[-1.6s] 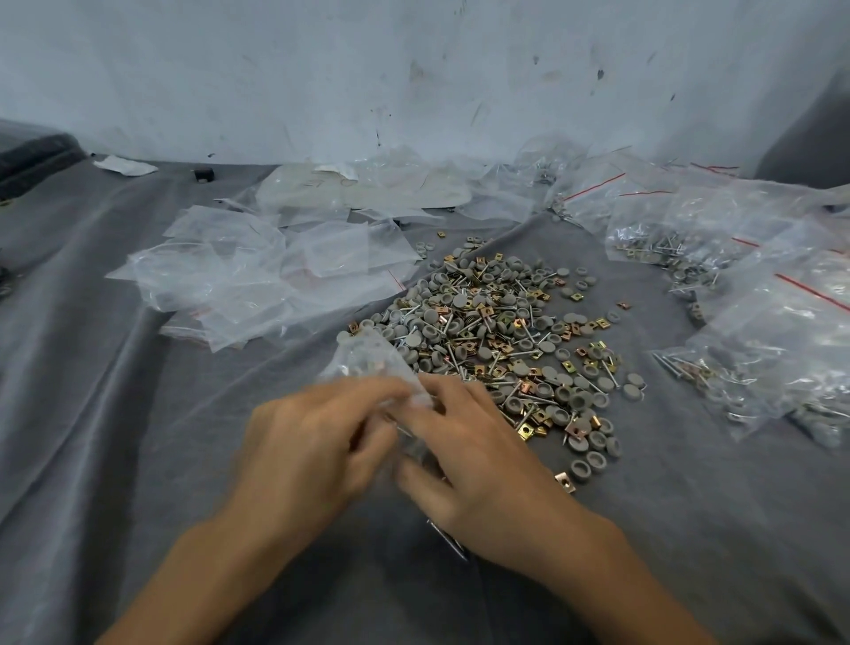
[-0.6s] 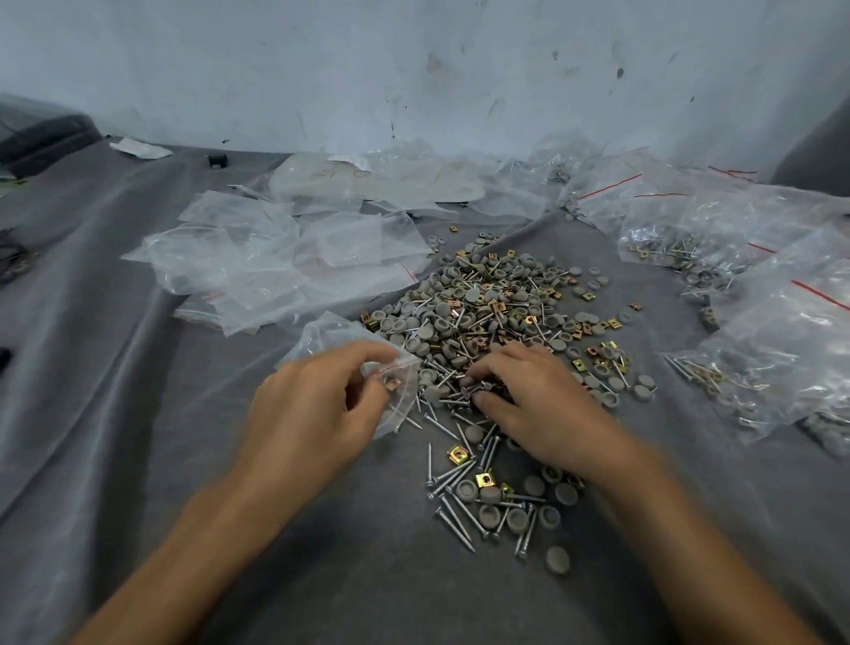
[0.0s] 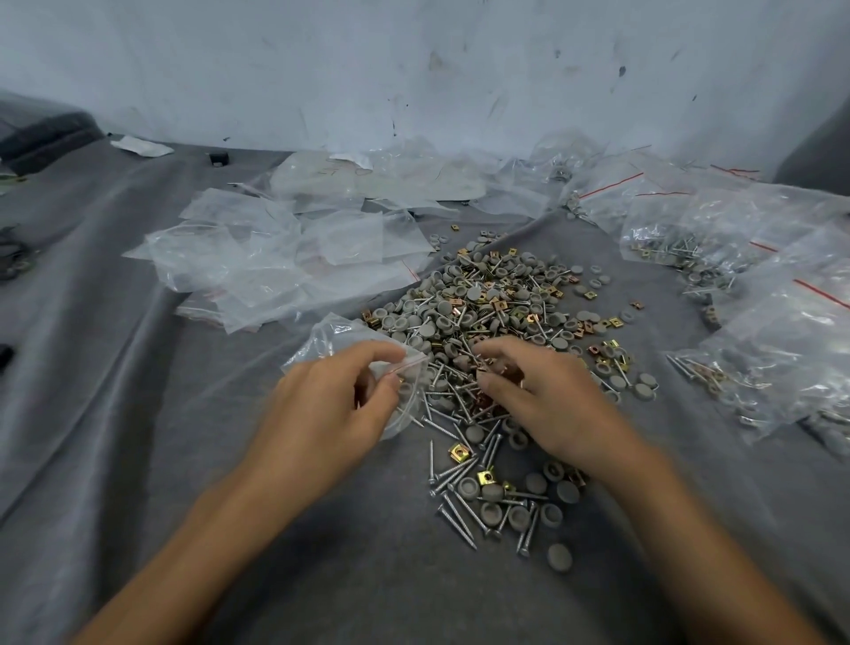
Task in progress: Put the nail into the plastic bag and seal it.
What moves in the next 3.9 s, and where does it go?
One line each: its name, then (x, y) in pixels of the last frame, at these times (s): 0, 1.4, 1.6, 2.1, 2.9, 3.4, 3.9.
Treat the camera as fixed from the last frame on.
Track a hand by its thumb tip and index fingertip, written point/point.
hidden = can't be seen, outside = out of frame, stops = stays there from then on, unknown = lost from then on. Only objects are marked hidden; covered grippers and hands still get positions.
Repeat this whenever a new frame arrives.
small clear zip bag: (369, 359) (399, 382) (402, 374) stops
steel nail: (478, 368) (428, 367) hidden hidden hidden hidden hidden
steel nail: hidden hidden hidden hidden (488, 355) (440, 377) hidden
left hand: (395, 376)/(407, 354) (403, 387)/(424, 346) (396, 380)/(417, 338) (383, 373)/(404, 329) (388, 375)/(409, 332) (399, 382)/(419, 339) (390, 376)/(411, 334)
right hand: (475, 375)/(467, 351) (434, 384)/(441, 363) (489, 341)/(490, 330) (448, 410)/(467, 378) (486, 363)/(487, 374) (433, 385)/(423, 378) (469, 359)/(449, 331)

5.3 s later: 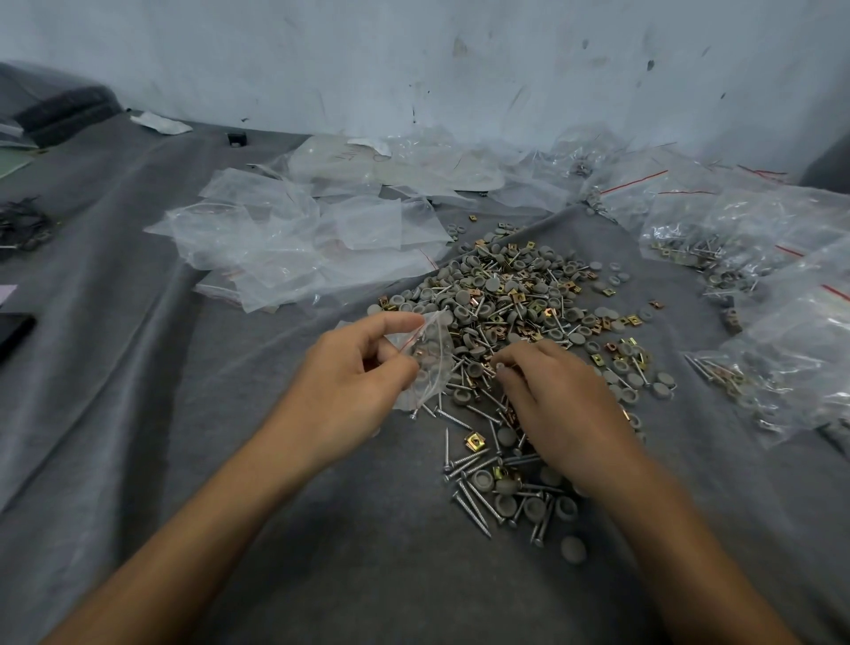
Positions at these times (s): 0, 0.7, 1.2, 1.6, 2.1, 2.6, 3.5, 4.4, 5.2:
steel nail: hidden hidden hidden (496, 377) (502, 360) (466, 344) hidden hidden hidden
left hand: (406, 360)/(431, 318) (415, 364)/(438, 322) (413, 360)/(436, 318) (410, 359)/(434, 321) (409, 359)/(433, 318) (418, 362)/(441, 320) (408, 358)/(432, 319) (406, 359)/(431, 321) (423, 372)/(445, 330)
right hand: (499, 363)/(491, 356) (509, 347)/(505, 331) (499, 353)/(490, 329) (500, 374)/(495, 364) (504, 361)/(505, 364) (474, 356)/(471, 360) (465, 429)/(481, 432) (476, 401)/(479, 400) (463, 369)/(463, 357)

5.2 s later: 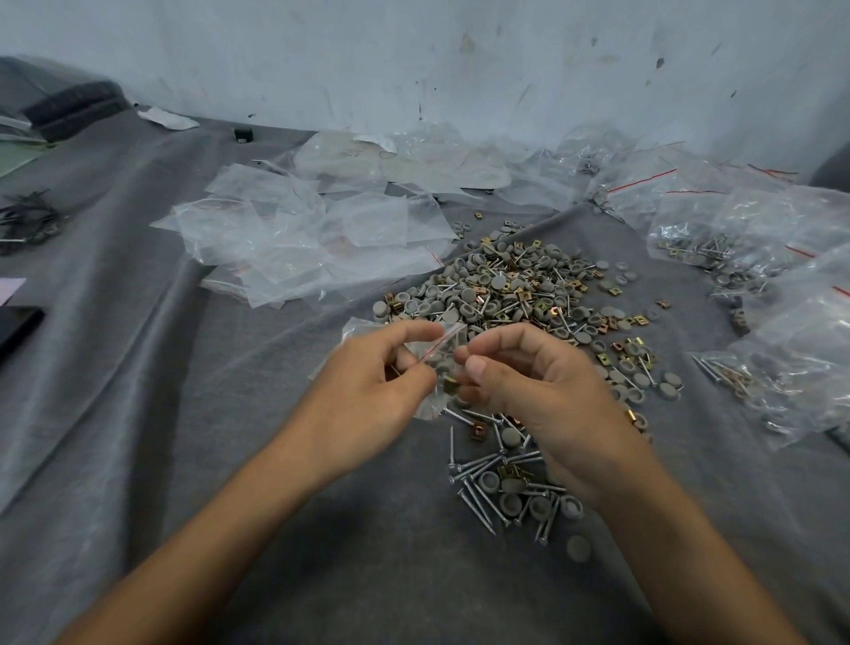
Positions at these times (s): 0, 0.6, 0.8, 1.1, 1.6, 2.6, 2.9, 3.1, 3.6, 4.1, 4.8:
square brass clip: (478, 432) (479, 432) (480, 424) (480, 423) (482, 356) hidden hidden hidden hidden hidden hidden
square copper clip: hidden hidden hidden hidden hidden (520, 410) (514, 406) (511, 403) (507, 357) (460, 359) (462, 355)
right hand: (469, 367)/(469, 355) (470, 412)/(486, 412) (468, 430)/(472, 411) (469, 430)/(467, 414) (479, 364)/(484, 360) (511, 418)/(514, 402) (507, 407)/(504, 388) (502, 403)/(508, 396) (509, 361)/(495, 348) (467, 363)/(460, 348) (467, 363)/(444, 331)

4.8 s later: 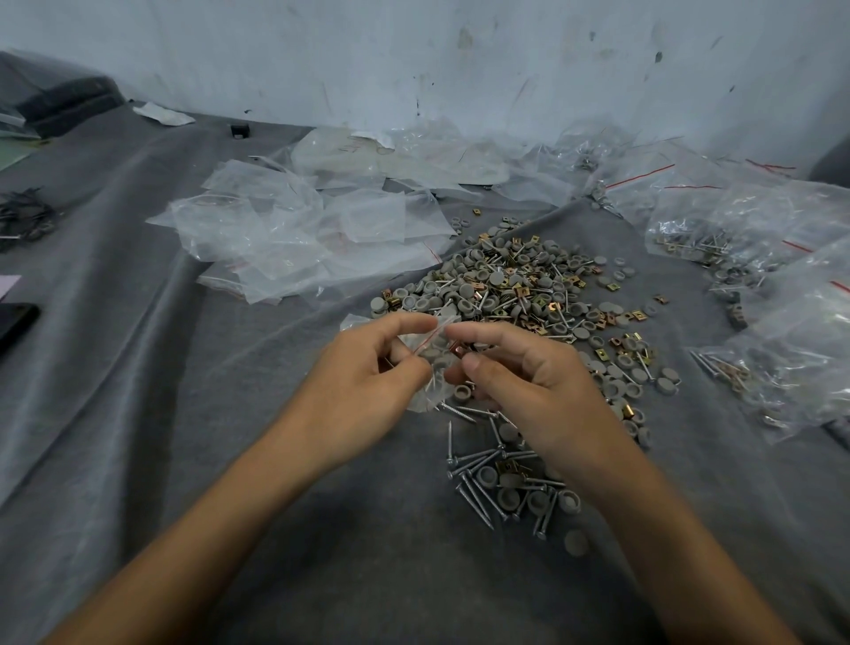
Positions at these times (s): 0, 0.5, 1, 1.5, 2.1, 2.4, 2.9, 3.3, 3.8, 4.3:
square brass clip: (505, 467) (505, 467) (505, 467) (503, 473) (496, 459) (499, 456) (457, 376) hidden hidden hidden
right hand: (465, 358)/(441, 327) (499, 403)/(500, 401) (514, 458)/(497, 454) (510, 484)/(510, 468) (499, 465)/(493, 444) (497, 465)/(500, 447) (452, 389)/(462, 371) (495, 351)/(490, 337) (521, 459)/(505, 449) (514, 462)/(513, 446)

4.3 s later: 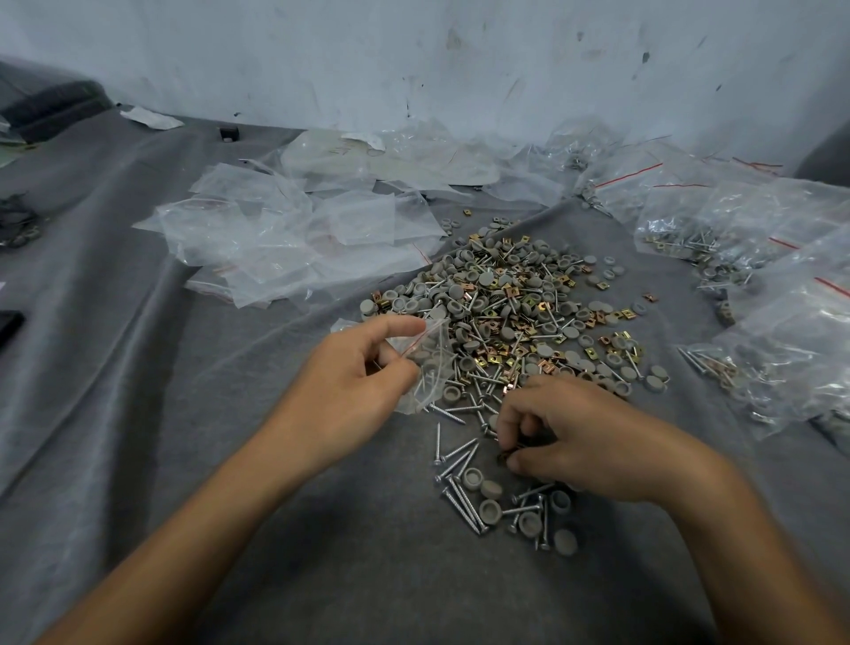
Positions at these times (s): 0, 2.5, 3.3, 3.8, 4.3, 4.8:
small clear zip bag: (421, 359) (252, 299) (369, 325) (415, 352) (433, 369) (432, 366)
grey plastic cap: hidden hidden hidden (443, 424) (483, 340) hidden
left hand: (408, 362)/(431, 320) (219, 260)/(218, 247) (351, 311)/(382, 288) (392, 340)/(421, 321) (417, 355)/(442, 339) (416, 353)/(439, 335)
right hand: (503, 463)/(502, 446) (469, 386)/(461, 387) (386, 426)/(375, 408) (454, 423)/(437, 419) (488, 350)/(487, 343) (485, 356)/(474, 335)

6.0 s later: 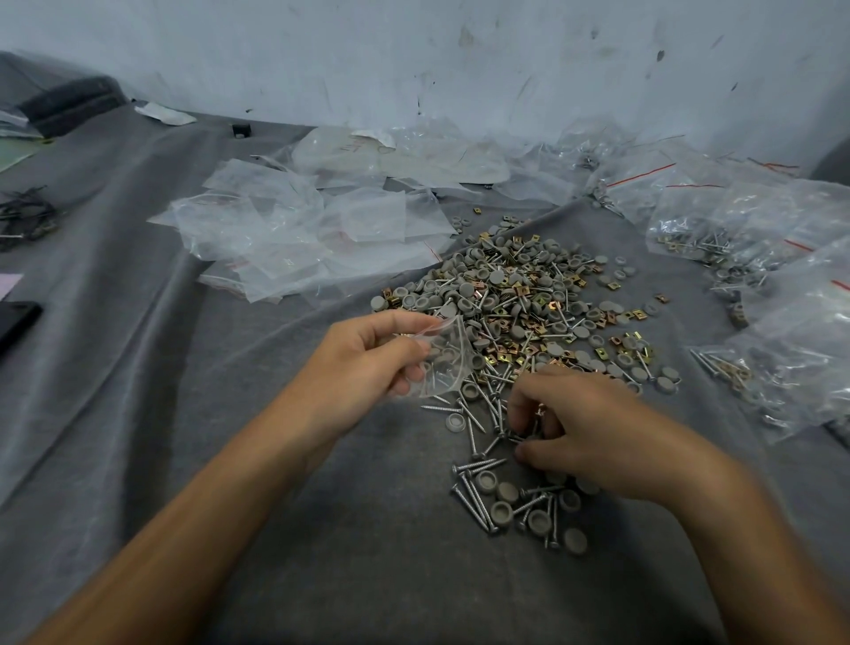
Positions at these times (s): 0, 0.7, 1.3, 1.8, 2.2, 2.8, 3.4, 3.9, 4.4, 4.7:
small clear zip bag: (438, 356) (442, 362) (443, 377) (438, 356) (430, 352) (437, 353) stops
grey plastic cap: (521, 440) (516, 363) (467, 350) hidden hidden hidden hidden hidden hidden hidden
grey plastic cap: (456, 423) (456, 423) (456, 423) (456, 423) (453, 423) (492, 338) hidden hidden hidden hidden
grey plastic cap: (502, 512) (502, 512) (502, 512) (502, 512) (502, 512) (502, 512) (502, 512) (501, 507) (502, 446) (502, 409)
left hand: (421, 344)/(445, 327) (425, 349)/(447, 331) (437, 364)/(461, 342) (422, 347)/(445, 326) (410, 339)/(430, 317) (416, 340)/(437, 321) stops
right hand: (511, 448)/(518, 430) (516, 370)/(516, 363) (469, 365)/(474, 351) (490, 356)/(488, 348) (445, 426)/(444, 413) (503, 345)/(491, 341) (469, 389)/(465, 381) (491, 526)/(480, 462) (486, 460)/(482, 437) (491, 419)/(484, 407)

